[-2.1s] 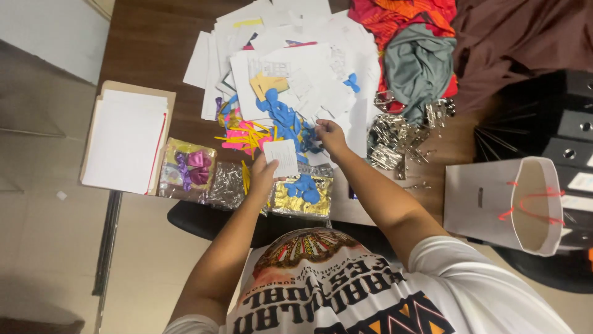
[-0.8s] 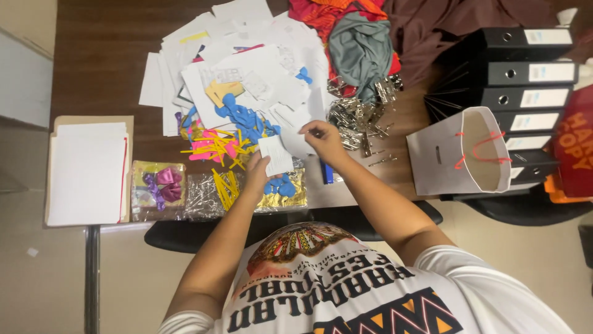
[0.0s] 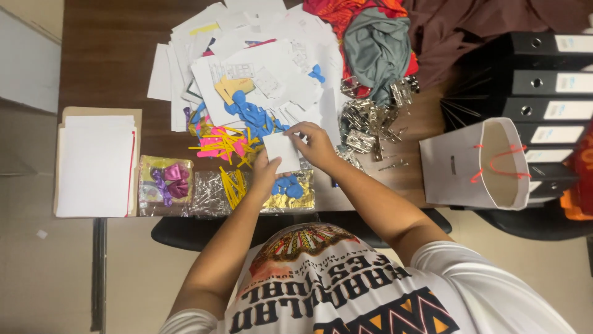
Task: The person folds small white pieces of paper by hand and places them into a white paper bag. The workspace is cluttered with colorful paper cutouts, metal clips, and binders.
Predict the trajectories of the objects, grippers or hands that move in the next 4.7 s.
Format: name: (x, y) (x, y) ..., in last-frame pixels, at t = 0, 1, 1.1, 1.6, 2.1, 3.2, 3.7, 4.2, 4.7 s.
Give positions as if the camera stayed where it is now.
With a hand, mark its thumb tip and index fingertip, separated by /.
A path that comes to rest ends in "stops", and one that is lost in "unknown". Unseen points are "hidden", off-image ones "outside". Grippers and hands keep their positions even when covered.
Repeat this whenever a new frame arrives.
stack of small white papers: (282, 152) (264, 146) (266, 147) (269, 146) (266, 143) (270, 145) (265, 143) (267, 141) (274, 145)
small white paper slip: hidden (308, 111) (313, 113) (316, 121) (285, 151) hidden hidden hidden hidden
small white paper slip: hidden hidden hidden hidden hidden hidden (309, 98) (318, 93) (322, 115)
left hand: (280, 158)/(280, 146) (258, 152)/(261, 141) (261, 153)/(263, 142) (260, 149)/(265, 141) (266, 152)/(267, 142) (268, 151)/(267, 140) (261, 149)/(262, 139) (263, 150)/(263, 139) (270, 152)/(272, 142)
right hand: (294, 137)/(288, 136) (312, 117)/(315, 123) (314, 125)/(318, 129) (313, 134)/(310, 136) (293, 158)/(290, 169) (287, 156)/(284, 157) (306, 118)/(308, 114) (311, 115)/(315, 113) (332, 129)/(330, 127)

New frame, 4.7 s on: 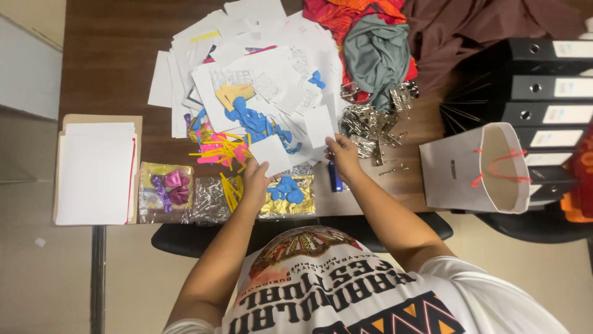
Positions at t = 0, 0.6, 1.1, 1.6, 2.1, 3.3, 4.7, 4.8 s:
stack of small white papers: (271, 155) (284, 153) (275, 157) (266, 157) (255, 156) (292, 149) (286, 151) (289, 153)
small white paper slip: (319, 125) (290, 150) hidden hidden hidden hidden hidden hidden
small white paper slip: hidden hidden (300, 101) (300, 112) (302, 110) (295, 148) hidden hidden
small white paper slip: hidden hidden hidden hidden hidden hidden (329, 121) (341, 111)
left hand: (266, 162)/(268, 152) (279, 154)/(283, 148) (272, 164)/(272, 153) (262, 165)/(264, 156) (252, 164)/(253, 154) (291, 154)/(291, 146) (283, 157)/(286, 150) (287, 158)/(289, 150)
right hand: (329, 139)/(327, 137) (305, 158)/(304, 157) (307, 150)/(307, 148) (297, 125)/(301, 132) (302, 127)/(304, 126) (308, 163)/(310, 154) (337, 121)/(337, 119) (345, 119)/(346, 117)

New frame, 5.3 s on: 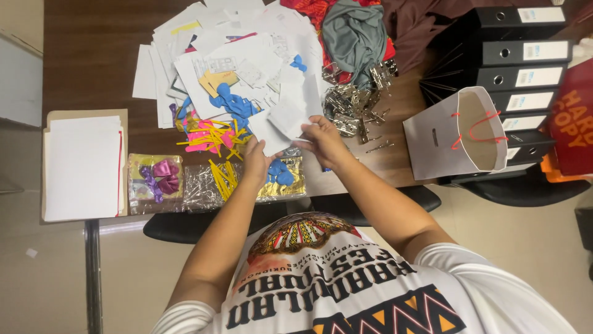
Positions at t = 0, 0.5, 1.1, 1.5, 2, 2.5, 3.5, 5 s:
stack of small white papers: (268, 133) (270, 129) (252, 137) (237, 144) (239, 146) (250, 144) (264, 134) (255, 138)
small white paper slip: (288, 119) (273, 127) hidden hidden hidden hidden hidden hidden
small bunch of white paper slips: hidden (293, 99) (293, 99) (294, 107) (299, 110) (307, 112) (286, 142) (279, 152)
left hand: (263, 139)/(268, 132) (260, 135)/(268, 128) (246, 145)/(246, 136) (232, 152)/(230, 141) (233, 153)/(234, 143) (245, 151)/(246, 141) (271, 149)/(264, 132) (261, 153)/(255, 139)
right hand: (304, 127)/(308, 121) (293, 136)/(295, 136) (291, 148)/(292, 146) (298, 121)/(306, 117) (300, 116)/(311, 117) (315, 113)/(315, 106) (287, 139)/(286, 127) (280, 148)/(283, 140)

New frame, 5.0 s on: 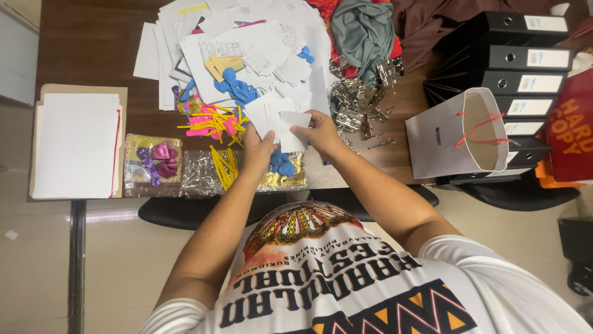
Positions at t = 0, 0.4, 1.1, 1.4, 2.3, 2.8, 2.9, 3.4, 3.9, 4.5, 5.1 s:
stack of small white papers: (267, 117) (266, 119) (264, 119) (262, 120) (262, 119) (268, 120) (264, 122) (255, 115) (255, 114) (265, 117) (281, 116)
small bunch of white paper slips: (294, 131) (290, 129) (290, 130) (297, 120) (311, 100) (272, 121) hidden hidden hidden hidden hidden
small white paper slip: hidden hidden hidden (295, 63) (295, 63) (295, 63) (295, 63) (300, 75) (308, 81) (303, 97) (287, 113)
left hand: (272, 132)/(267, 118) (272, 133)/(269, 120) (270, 132)/(266, 118) (265, 131)/(262, 117) (259, 129)/(259, 118) (268, 127)/(267, 116) (263, 129)/(264, 117) (252, 126)/(250, 111) (253, 124)/(251, 111) (261, 126)/(262, 116) (278, 123)/(278, 110)
right hand: (293, 128)/(296, 120) (291, 126)/(294, 111) (291, 125)/(291, 117) (302, 114)/(302, 102) (324, 93)/(326, 86) (278, 114)/(280, 109) (284, 106)/(284, 101) (303, 86)/(307, 96) (307, 94)/(311, 98) (311, 114)/(314, 107) (296, 125)/(309, 108)

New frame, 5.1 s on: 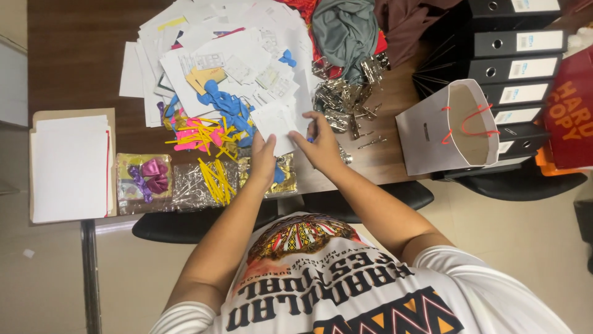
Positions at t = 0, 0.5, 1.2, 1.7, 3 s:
stack of small white papers: (274, 129) (288, 133) (265, 131) (275, 130) (390, 130)
left hand: (273, 136)/(271, 123) (285, 141)/(289, 131) (262, 140)/(263, 127) (274, 140)/(275, 128) (380, 136)/(381, 124)
right hand: (291, 137)/(302, 119) (291, 133)/(299, 103) (309, 123)/(306, 111) (307, 124)/(295, 112) (407, 127)/(409, 117)

